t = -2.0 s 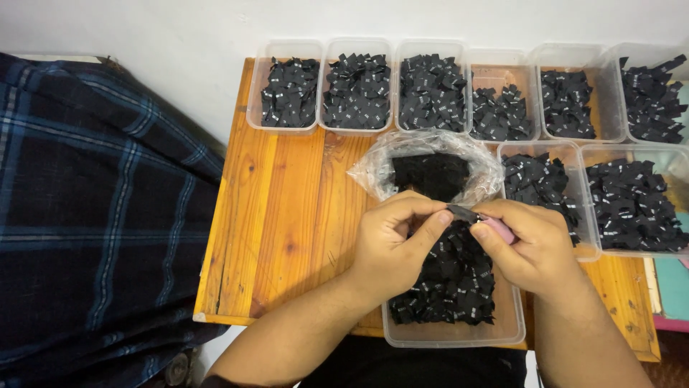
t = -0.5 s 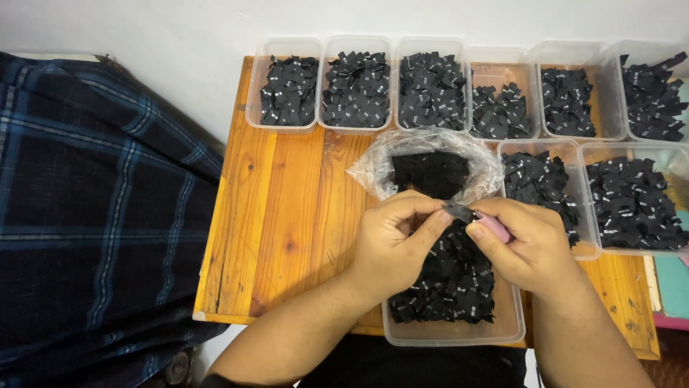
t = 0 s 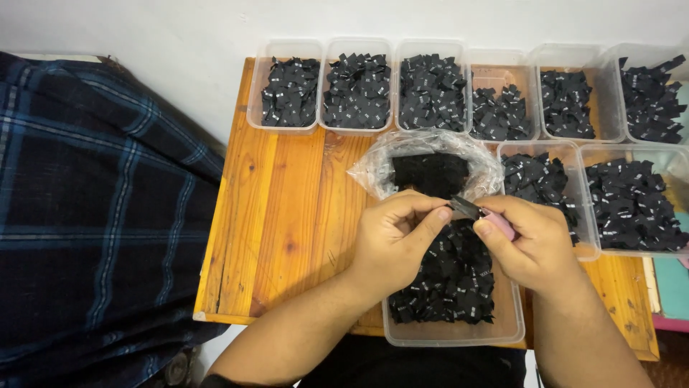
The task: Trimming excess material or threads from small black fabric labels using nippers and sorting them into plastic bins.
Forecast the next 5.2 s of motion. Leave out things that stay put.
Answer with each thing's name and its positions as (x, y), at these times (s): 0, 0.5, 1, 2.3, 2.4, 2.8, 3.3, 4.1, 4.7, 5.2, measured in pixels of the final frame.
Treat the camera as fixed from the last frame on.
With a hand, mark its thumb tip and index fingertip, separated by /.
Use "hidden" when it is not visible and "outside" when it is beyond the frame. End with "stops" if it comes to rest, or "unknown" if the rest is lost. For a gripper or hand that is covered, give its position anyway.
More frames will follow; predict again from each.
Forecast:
pink-handled thread nippers: (486, 216) (482, 219) (482, 221) (478, 199) (476, 202) (462, 213) (485, 198) (511, 182) (519, 182) (508, 189)
small black fabric label: (449, 206) (449, 208) (448, 208) (404, 169) (405, 170) (400, 164) (368, 141) hidden hidden hidden
left hand: (448, 210)/(453, 208) (450, 215)/(452, 211) (448, 215)/(451, 213) (405, 181)/(405, 164) (408, 182)/(407, 161) (405, 177)/(391, 152) (369, 153)/(362, 140) (443, 236)/(456, 229) (431, 246)/(436, 257) (446, 228)/(448, 227)
right hand: (480, 222)/(472, 206) (473, 227)/(469, 211) (473, 227)/(469, 213) (470, 210)/(482, 185) (467, 212)/(476, 189) (453, 226)/(456, 205) (470, 203)/(480, 184) (500, 186)/(511, 163) (501, 184)/(523, 160) (492, 193)/(505, 162)

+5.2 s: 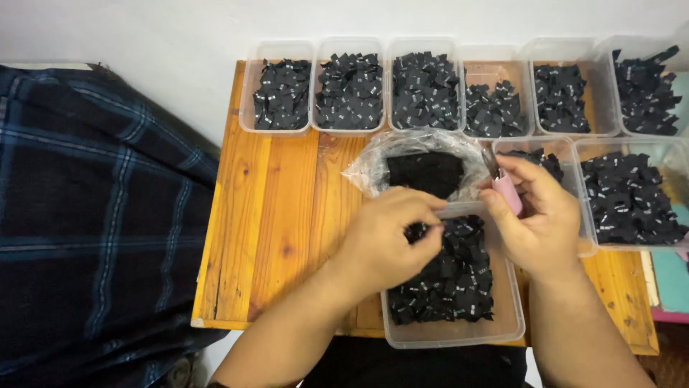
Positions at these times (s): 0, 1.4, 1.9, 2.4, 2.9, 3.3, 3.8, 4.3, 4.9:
pink-handled thread nippers: (502, 186) (503, 211) (496, 210) (476, 218) stops
small black fabric label: (418, 230) (455, 214) (446, 200) (437, 200) stops
left hand: (439, 228)/(441, 227) (460, 222)/(456, 208) (444, 206)/(445, 198) (437, 201)/(436, 192) (441, 203)/(440, 196) stops
right hand: (486, 192)/(498, 160) (471, 209)/(473, 203) (468, 213)/(470, 196) (469, 224)/(464, 206) (466, 224)/(459, 212) stops

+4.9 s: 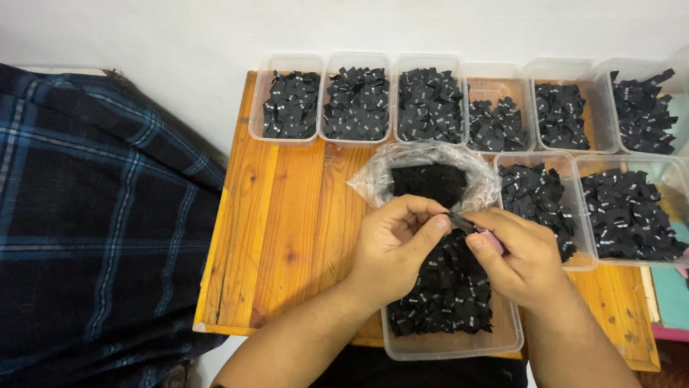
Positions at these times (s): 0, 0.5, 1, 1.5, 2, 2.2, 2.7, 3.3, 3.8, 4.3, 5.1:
pink-handled thread nippers: (479, 232) (480, 233) (483, 228) (480, 233) (481, 230) (484, 228) (481, 232) (483, 232) (514, 223) (504, 216) (487, 205)
left hand: (448, 216)/(447, 209) (449, 215)/(448, 210) (447, 214)/(448, 209) (451, 218)/(453, 212) (451, 217)/(451, 211) (450, 216)/(452, 210) (451, 217)/(453, 211) (454, 218)/(453, 213) (448, 222)/(448, 210) (443, 215)/(446, 210) (433, 207)/(428, 201)
right hand: (468, 233)/(460, 222) (467, 233)/(459, 222) (475, 231)/(465, 219) (469, 232)/(460, 221) (471, 229)/(462, 221) (476, 229)/(468, 219) (468, 233)/(461, 220) (471, 230)/(463, 221) (508, 227)/(490, 201) (660, 370)/(667, 374) (452, 211)/(454, 198)

